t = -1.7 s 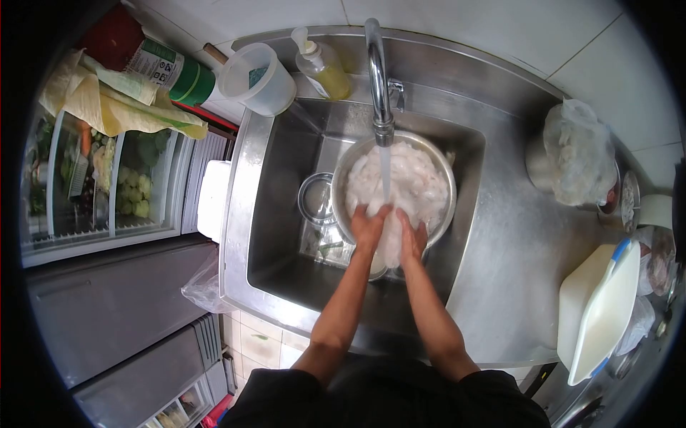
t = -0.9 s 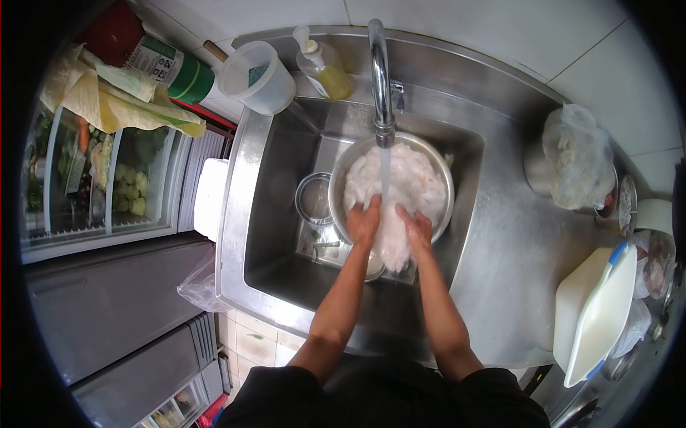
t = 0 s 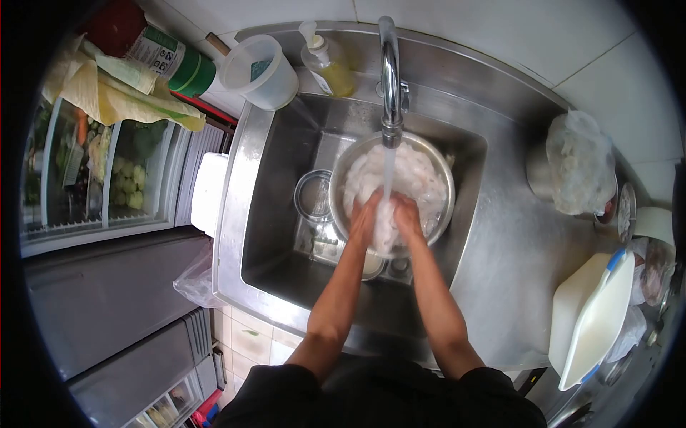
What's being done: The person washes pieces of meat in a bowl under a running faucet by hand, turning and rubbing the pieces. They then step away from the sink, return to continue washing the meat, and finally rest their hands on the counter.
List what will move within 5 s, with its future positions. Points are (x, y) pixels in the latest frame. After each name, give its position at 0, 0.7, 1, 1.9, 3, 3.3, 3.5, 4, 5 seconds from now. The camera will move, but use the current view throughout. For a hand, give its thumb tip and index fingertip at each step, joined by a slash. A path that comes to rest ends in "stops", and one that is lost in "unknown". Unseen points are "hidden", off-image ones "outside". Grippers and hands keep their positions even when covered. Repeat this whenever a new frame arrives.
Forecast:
pale pink raw meat: (385, 225) (379, 225) (377, 227) (384, 214) stops
left hand: (378, 191)/(373, 194) (363, 199)/(374, 196) (360, 210)/(380, 207) (375, 188)/(385, 190) (378, 181)/(390, 185) stops
right hand: (390, 195)/(387, 193) (373, 193)/(386, 174) (380, 185)/(401, 180) (389, 201)/(396, 189) (391, 204)/(391, 193) (390, 204)/(388, 192) (389, 204)/(386, 193) (390, 205)/(389, 194) (392, 203)/(393, 190)

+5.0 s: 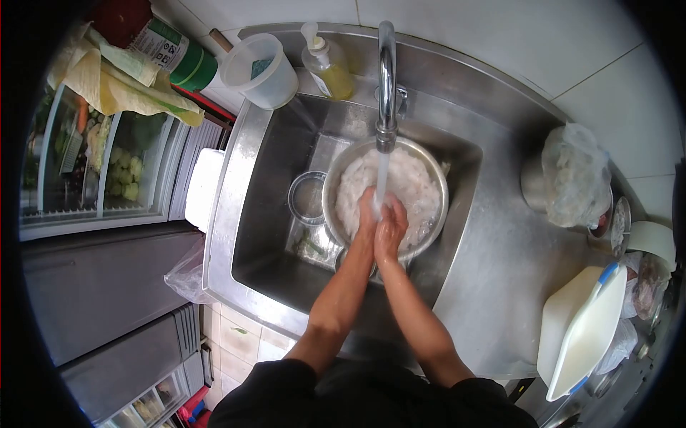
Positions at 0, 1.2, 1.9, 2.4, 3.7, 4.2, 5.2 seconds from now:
pale pink raw meat: (377, 214) (371, 229) (367, 235) (367, 236) (377, 229) (374, 230) (372, 219)
left hand: (370, 186)/(380, 191) (360, 209)/(370, 206) (350, 218)/(367, 215) (348, 226)/(367, 220) (370, 215)/(373, 211) (364, 210)/(355, 213) (363, 197)/(379, 201)
right hand: (384, 208)/(386, 195) (372, 197)/(395, 183) (378, 192)/(384, 195) (381, 197)/(384, 194) (384, 206)/(401, 203) (376, 211)/(392, 204) (367, 218)/(371, 207)

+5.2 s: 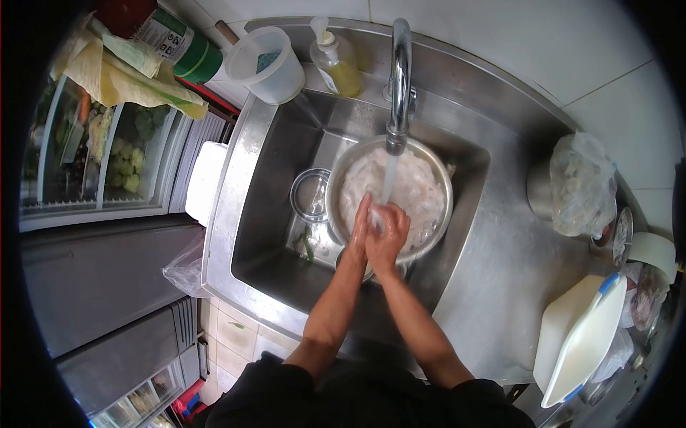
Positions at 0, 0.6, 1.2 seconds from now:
right hand: (371, 219)/(376, 208) (381, 216)/(383, 205) (383, 207)/(396, 199)

